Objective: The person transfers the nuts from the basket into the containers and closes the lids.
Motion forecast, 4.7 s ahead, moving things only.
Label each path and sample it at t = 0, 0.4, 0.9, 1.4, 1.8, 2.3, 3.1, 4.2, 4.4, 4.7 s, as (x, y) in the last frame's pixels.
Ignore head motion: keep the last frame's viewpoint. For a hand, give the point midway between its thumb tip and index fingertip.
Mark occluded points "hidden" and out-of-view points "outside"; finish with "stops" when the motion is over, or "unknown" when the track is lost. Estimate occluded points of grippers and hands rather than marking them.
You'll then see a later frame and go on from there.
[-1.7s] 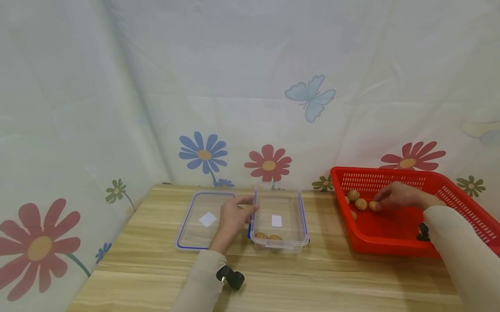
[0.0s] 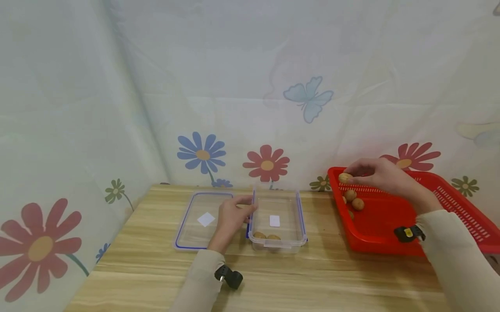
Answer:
light brown walnut: (345, 178) (334, 183) (317, 195) (305, 206) (299, 213) (292, 223) (286, 233) (286, 237) stops
right hand: (337, 178) (328, 183) (312, 196) (300, 204) (294, 211) (286, 221) (281, 231) (279, 235) (278, 233) (280, 229)

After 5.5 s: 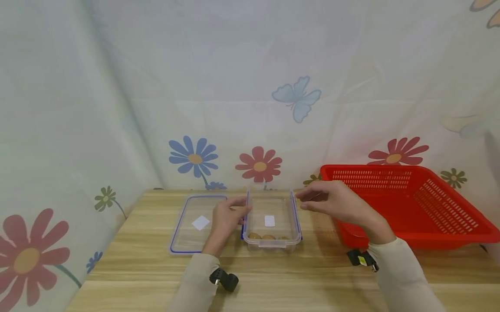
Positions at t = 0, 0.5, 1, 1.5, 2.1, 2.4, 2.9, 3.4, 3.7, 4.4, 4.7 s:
right hand: (294, 202) (316, 179) (327, 166) (333, 167) (340, 178) (341, 184) (341, 194) (340, 200) (341, 203) (341, 203) (338, 196)

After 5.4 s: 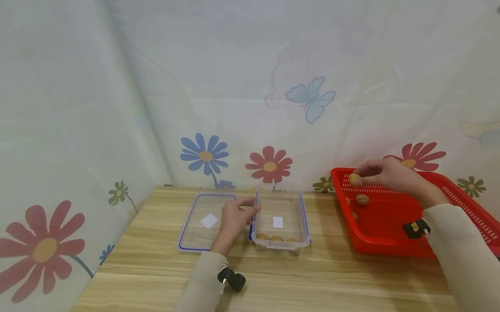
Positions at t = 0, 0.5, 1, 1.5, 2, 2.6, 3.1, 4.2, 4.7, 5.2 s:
light brown walnut: (355, 179) (346, 175) (328, 180) (303, 189) (284, 202) (270, 220) (265, 225) (265, 229) stops
right hand: (346, 179) (338, 174) (322, 180) (298, 188) (280, 201) (264, 218) (259, 223) (260, 226) (259, 225) (265, 214)

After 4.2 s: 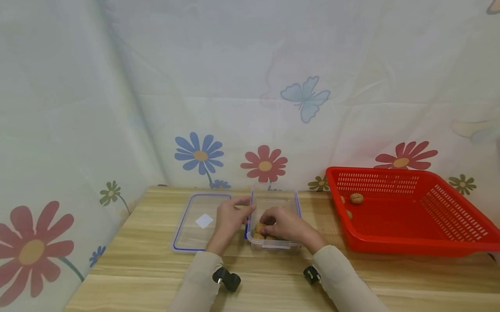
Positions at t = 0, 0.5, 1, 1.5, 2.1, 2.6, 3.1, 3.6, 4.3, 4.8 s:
right hand: (256, 226) (255, 225) (261, 213) (274, 199) (310, 175) (339, 160) (346, 166) (345, 175) (349, 188) (343, 195)

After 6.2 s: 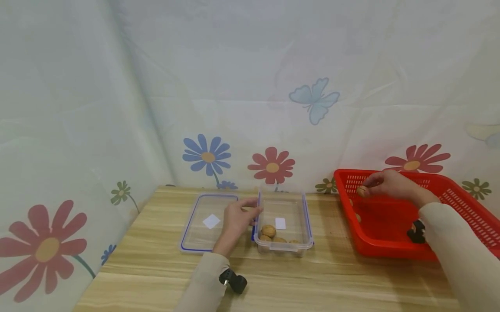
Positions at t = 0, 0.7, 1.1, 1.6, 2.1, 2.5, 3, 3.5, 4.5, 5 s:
brown walnut with dark seam: (363, 192) (358, 173) (352, 173) (334, 185) (313, 194) (300, 205) (286, 219) (281, 229) (282, 233) (282, 233)
right hand: (353, 189) (350, 173) (345, 173) (328, 184) (308, 194) (294, 203) (280, 217) (274, 225) stops

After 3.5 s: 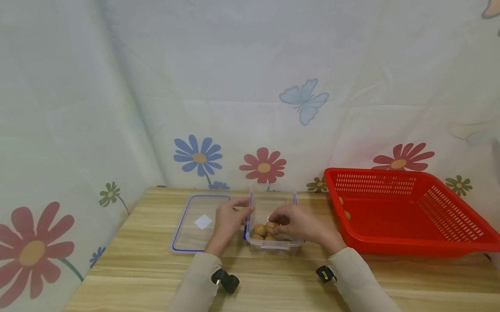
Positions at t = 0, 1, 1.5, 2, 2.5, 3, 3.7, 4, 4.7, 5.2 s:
right hand: (266, 225) (268, 228) (267, 228) (270, 224) (274, 220) (279, 214) (294, 200) (307, 192) (334, 170) (336, 174)

